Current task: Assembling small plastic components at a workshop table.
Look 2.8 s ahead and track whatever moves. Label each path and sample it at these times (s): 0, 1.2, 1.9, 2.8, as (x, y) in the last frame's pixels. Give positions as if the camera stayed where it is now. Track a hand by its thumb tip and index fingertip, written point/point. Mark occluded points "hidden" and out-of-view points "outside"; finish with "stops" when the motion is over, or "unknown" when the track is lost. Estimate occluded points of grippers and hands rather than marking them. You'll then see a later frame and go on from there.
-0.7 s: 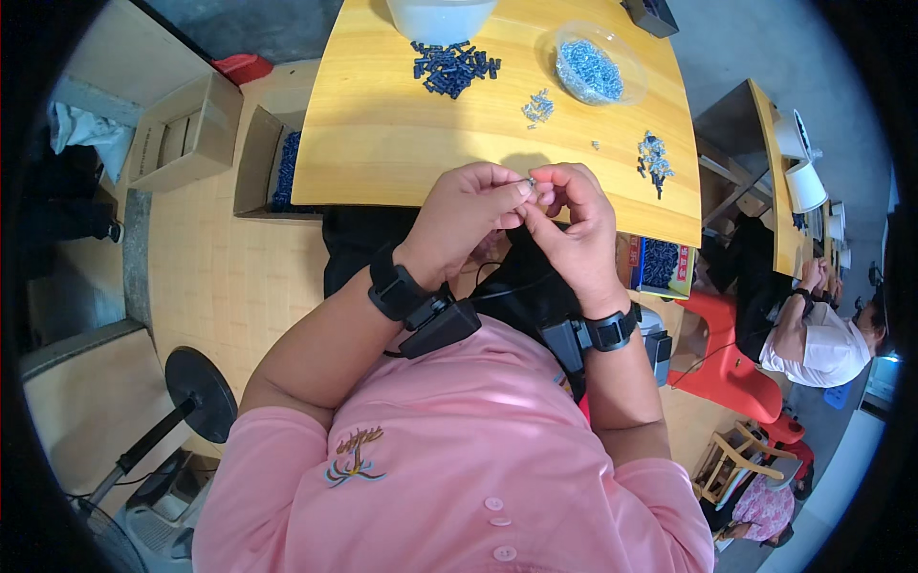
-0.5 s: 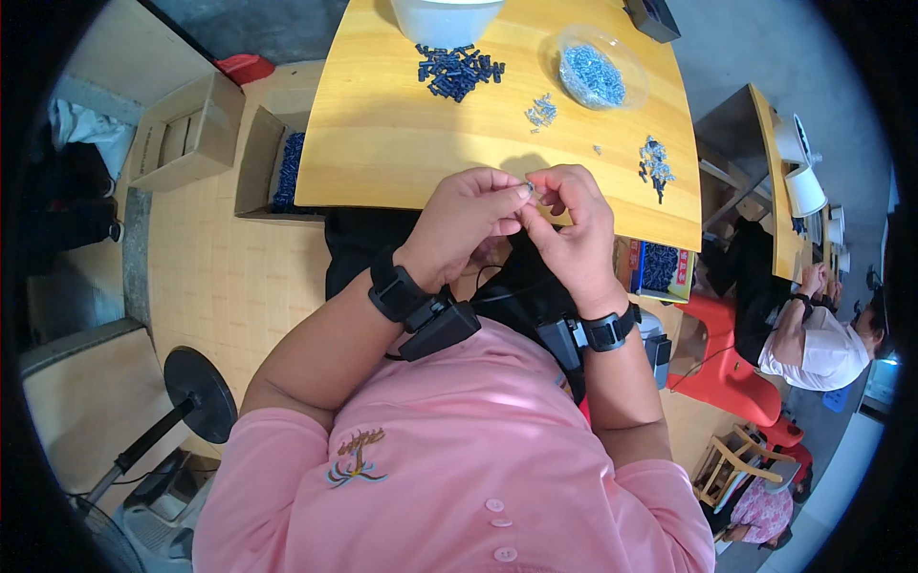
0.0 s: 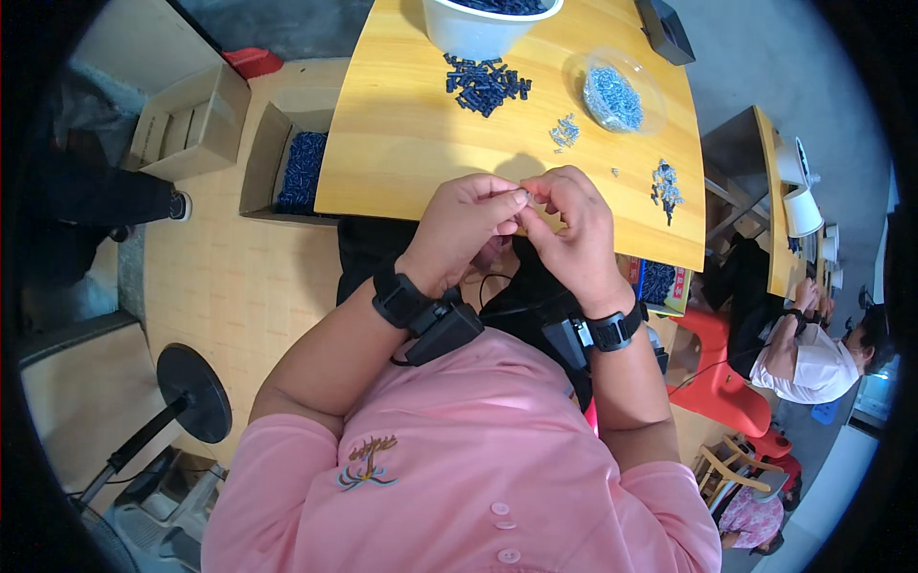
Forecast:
small light-blue and metal component: (526, 193) (470, 145) (473, 147) (484, 147)
left hand: (521, 197)/(527, 199) (464, 148)/(474, 149) (467, 149)/(474, 150) (478, 151)/(485, 151)
right hand: (529, 210)/(533, 190) (527, 103)/(528, 101) (529, 113)/(530, 113) (523, 120)/(529, 126)

